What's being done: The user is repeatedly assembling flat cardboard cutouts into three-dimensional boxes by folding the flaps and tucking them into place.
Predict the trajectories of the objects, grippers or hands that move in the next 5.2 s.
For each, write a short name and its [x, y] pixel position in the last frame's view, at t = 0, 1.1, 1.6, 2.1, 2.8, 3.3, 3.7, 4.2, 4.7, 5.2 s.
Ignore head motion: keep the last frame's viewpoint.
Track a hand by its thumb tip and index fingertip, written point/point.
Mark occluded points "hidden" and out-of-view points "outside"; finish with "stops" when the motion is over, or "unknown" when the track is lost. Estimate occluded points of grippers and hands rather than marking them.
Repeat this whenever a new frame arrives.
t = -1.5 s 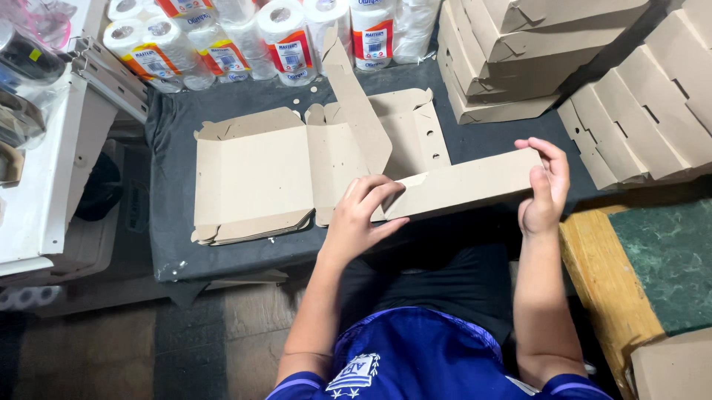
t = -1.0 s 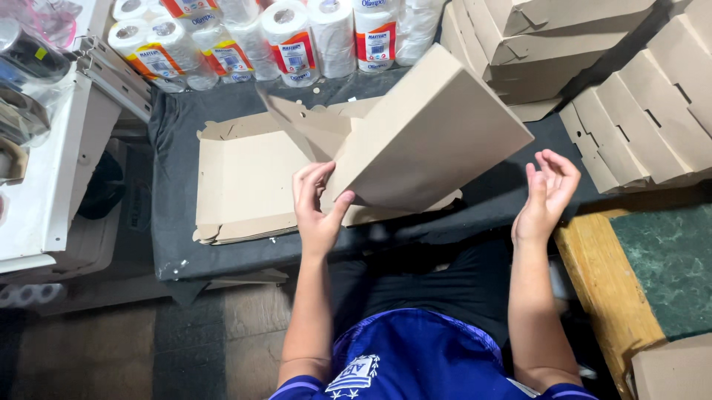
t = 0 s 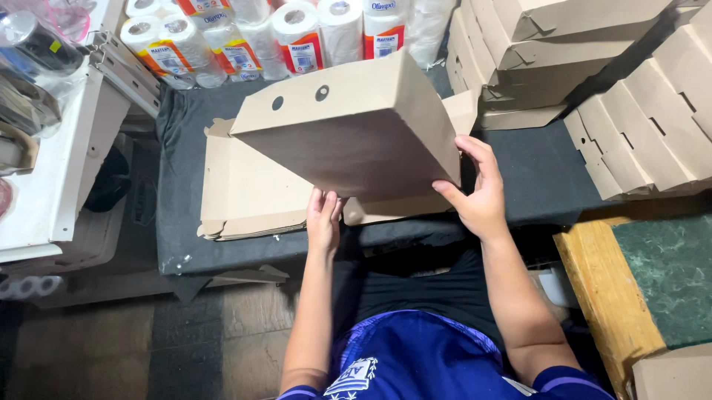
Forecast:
brown cardboard pizza box: [362, 133] [371, 169] [389, 168] [391, 167] [392, 165] [386, 167] [380, 168] [386, 160] [390, 153] [402, 169]
left hand: [334, 193]/[326, 179] [364, 215]/[357, 181] [362, 213]/[345, 180] [361, 209]/[345, 177] [365, 207]/[353, 178] [375, 216]/[364, 166] [375, 221]/[368, 176] [379, 209]/[372, 174] [387, 173]/[374, 144] [379, 193]/[377, 149]
right hand: [431, 184]/[460, 140] [371, 214]/[365, 172] [370, 204]/[381, 157] [382, 196]/[386, 158] [388, 201]/[399, 177] [392, 211]/[395, 193] [392, 219]/[395, 200] [383, 212]/[387, 191] [367, 224]/[369, 209] [468, 167]/[476, 159]

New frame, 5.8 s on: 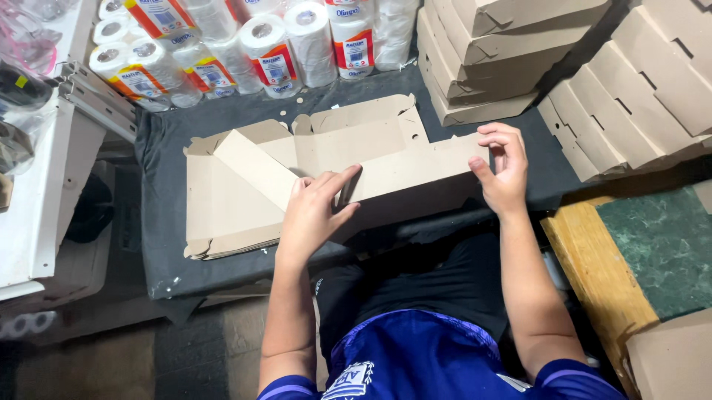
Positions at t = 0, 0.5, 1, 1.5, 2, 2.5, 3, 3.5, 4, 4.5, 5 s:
brown cardboard pizza box: [384, 183] [391, 184] [402, 182] [396, 180] [411, 155] [400, 148] [346, 166] [336, 174] [342, 184] [328, 192] [325, 196]
left hand: [355, 211]/[357, 168] [363, 202]/[367, 164] [381, 202]/[384, 153] [383, 199]/[379, 153] [364, 185]/[332, 143] [326, 181]/[294, 158] [309, 184]/[289, 167] [299, 211]/[260, 209] [373, 240]/[341, 202] [339, 268]/[318, 216] [339, 287]/[328, 231]
right hand: [470, 158]/[481, 143] [463, 197]/[477, 159] [466, 194]/[496, 134] [458, 212]/[475, 175] [503, 180]/[543, 128] [475, 169]/[519, 105] [404, 173]/[422, 120] [393, 171]/[396, 148] [360, 206]/[358, 188] [345, 230]/[340, 205] [339, 242]/[332, 218]

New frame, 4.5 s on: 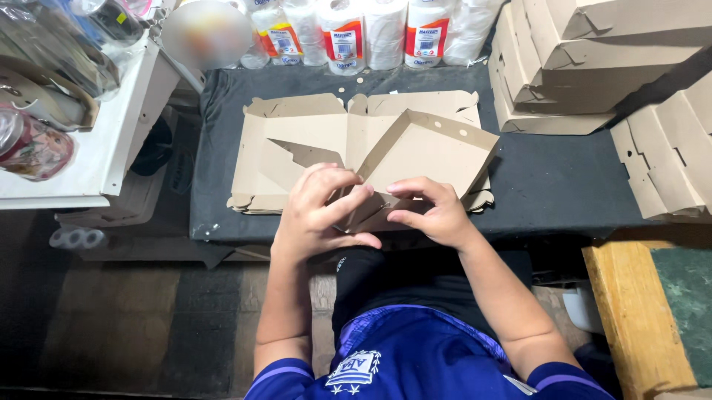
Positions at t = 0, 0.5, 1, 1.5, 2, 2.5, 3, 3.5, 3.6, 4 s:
brown cardboard pizza box: [384, 172] [381, 175] [386, 178] [387, 196] [395, 187] [394, 172] [392, 157] [396, 165] stops
left hand: [382, 247]/[372, 192] [378, 264]/[378, 209] [381, 250]/[374, 182] [361, 241]/[368, 227] [352, 241]/[368, 230] [376, 213]/[384, 207] [338, 204]/[345, 186] [356, 213]/[369, 193] [365, 206]/[378, 196] [381, 208]/[394, 201]
right hand: [390, 213]/[391, 188] [383, 223]/[381, 199] [416, 190]/[420, 168] [477, 181]/[504, 168] [448, 202]/[508, 150] [440, 204]/[466, 159] [482, 179]/[485, 161] [464, 186]/[477, 187] [458, 190]/[477, 184] [449, 194]/[460, 185]

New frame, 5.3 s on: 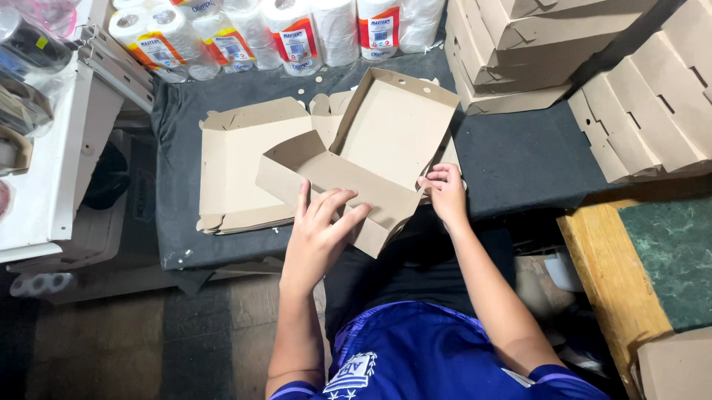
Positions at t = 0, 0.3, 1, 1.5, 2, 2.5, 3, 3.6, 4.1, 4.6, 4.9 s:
brown cardboard pizza box: [365, 162] [366, 162] [367, 159] [364, 158] [360, 158] [364, 154] [352, 167] [342, 179] [346, 191] [351, 196] [387, 165]
left hand: [353, 220]/[368, 207] [364, 213]/[384, 194] [363, 218]/[383, 194] [356, 218]/[373, 200] [344, 222]/[363, 203] [344, 227]/[364, 206] [342, 224]/[363, 205] [345, 212]/[364, 198] [357, 215]/[374, 195] [353, 225]/[370, 187] [355, 202]/[312, 167]
right hand: [419, 178]/[436, 168] [422, 173]/[436, 161] [419, 175]/[436, 160] [418, 186]/[433, 159] [415, 176]/[430, 152] [420, 172]/[437, 146] [415, 186]/[417, 156] [409, 201]/[391, 178] [394, 212]/[381, 179] [412, 214]/[387, 185] [458, 186]/[475, 150]

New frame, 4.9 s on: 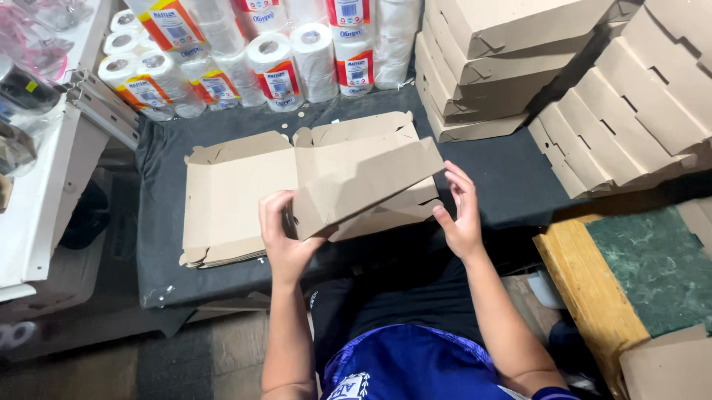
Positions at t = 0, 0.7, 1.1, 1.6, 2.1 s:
brown cardboard pizza box: [367, 189] [427, 155] [470, 106] [491, 30] outside
left hand: [339, 225]/[296, 193] [370, 197]/[329, 159] [412, 194]/[386, 150] [419, 91]/[401, 71] [493, 5]/outside
right hand: [433, 205]/[446, 172] [500, 201]/[511, 175] [550, 178]/[554, 157] [546, 163]/[558, 136] [533, 177]/[532, 156]

